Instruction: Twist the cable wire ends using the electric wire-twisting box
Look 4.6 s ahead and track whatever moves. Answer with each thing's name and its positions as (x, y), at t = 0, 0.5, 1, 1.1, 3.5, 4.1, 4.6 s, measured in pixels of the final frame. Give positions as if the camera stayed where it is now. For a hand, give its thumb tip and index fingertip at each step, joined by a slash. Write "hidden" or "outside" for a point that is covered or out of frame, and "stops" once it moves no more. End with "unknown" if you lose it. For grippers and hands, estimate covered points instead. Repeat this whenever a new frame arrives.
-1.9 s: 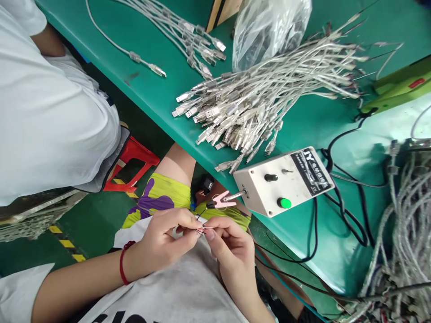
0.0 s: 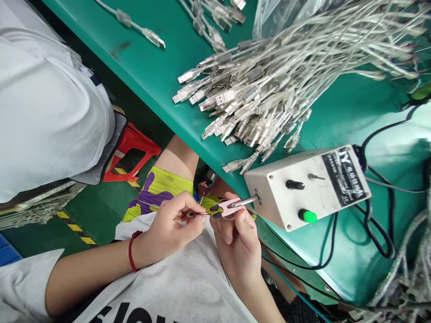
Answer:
silver cable with exposed wire ends: (197, 214) (195, 217) (188, 224) (196, 238) (187, 228) (200, 245) (194, 233)
left hand: (205, 216)/(201, 217) (203, 219)/(202, 222) (194, 224)/(195, 228) (197, 235)/(201, 243) (194, 227)/(195, 233) (199, 243)/(204, 248) (197, 232)/(200, 238)
right hand: (239, 205)/(225, 201) (252, 231)/(244, 217) unknown

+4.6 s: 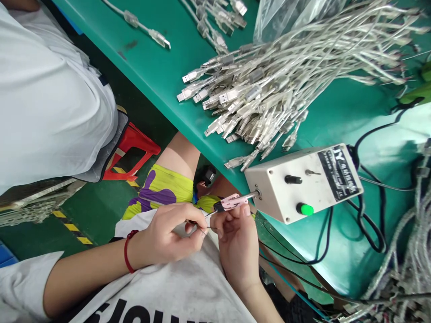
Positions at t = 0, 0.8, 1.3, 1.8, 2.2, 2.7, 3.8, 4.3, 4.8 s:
silver cable with exposed wire ends: (197, 226) (197, 210) (197, 212) (198, 226) (203, 232) (197, 216) (200, 212) (203, 232) (205, 229)
left hand: (200, 225)/(204, 231) (206, 210)/(204, 211) (204, 214)/(203, 215) (200, 227)/(202, 233) (203, 232)/(209, 242) (200, 216)/(201, 219) (205, 213)/(204, 217) (202, 230)/(206, 240) (207, 245)/(207, 253)
right hand: (245, 199)/(216, 213) (242, 197)/(223, 189) unknown

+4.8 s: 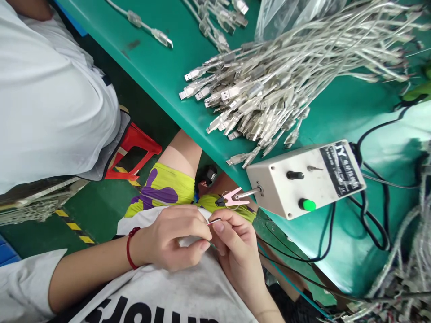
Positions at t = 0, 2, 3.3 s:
silver cable with exposed wire ends: (207, 224) (196, 219) (211, 227)
left hand: (209, 239)/(210, 247) (202, 222)/(203, 228) (212, 236)/(218, 244)
right hand: (215, 214)/(208, 219) (231, 234)/(225, 224) (219, 236)/(221, 231)

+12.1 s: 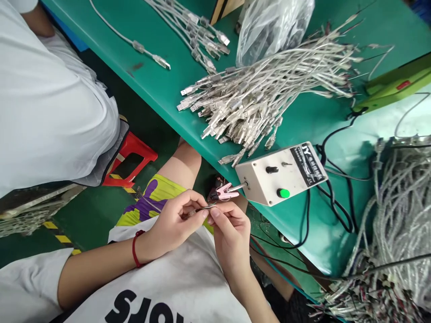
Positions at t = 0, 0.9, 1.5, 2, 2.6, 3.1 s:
silver cable with exposed wire ends: (201, 209) (192, 201) (195, 203) (192, 206) (202, 221) (200, 214)
left hand: (210, 209)/(206, 209) (207, 195)/(194, 203) (210, 196)/(197, 205) (205, 203)/(194, 210) (211, 223)/(204, 223) (207, 216)/(201, 216)
right hand: (211, 207)/(211, 213) (234, 185)/(225, 181) (250, 202)/(235, 195) (242, 215)/(237, 203) (214, 215)/(212, 219) (214, 206)/(210, 209)

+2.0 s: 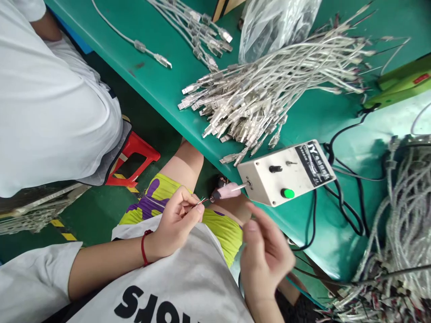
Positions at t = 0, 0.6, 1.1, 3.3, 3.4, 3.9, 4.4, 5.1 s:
silver cable with exposed wire ends: (193, 205) (202, 221) (200, 214) (194, 216) (201, 223) (200, 228) (197, 214) (196, 201)
left hand: (205, 203)/(194, 209) (212, 223)/(205, 223) (207, 216)/(202, 215) (202, 213)/(196, 217) (207, 222)/(201, 227) (205, 230)/(204, 229) (205, 212)/(200, 213) (206, 199)/(199, 202)
right hand: (243, 215)/(239, 203) (215, 215)/(212, 219) (215, 206)/(210, 209) (232, 223)/(229, 215) (212, 222)/(205, 220) (214, 220)/(212, 226) (240, 194)/(217, 205) (238, 180)/(220, 180)

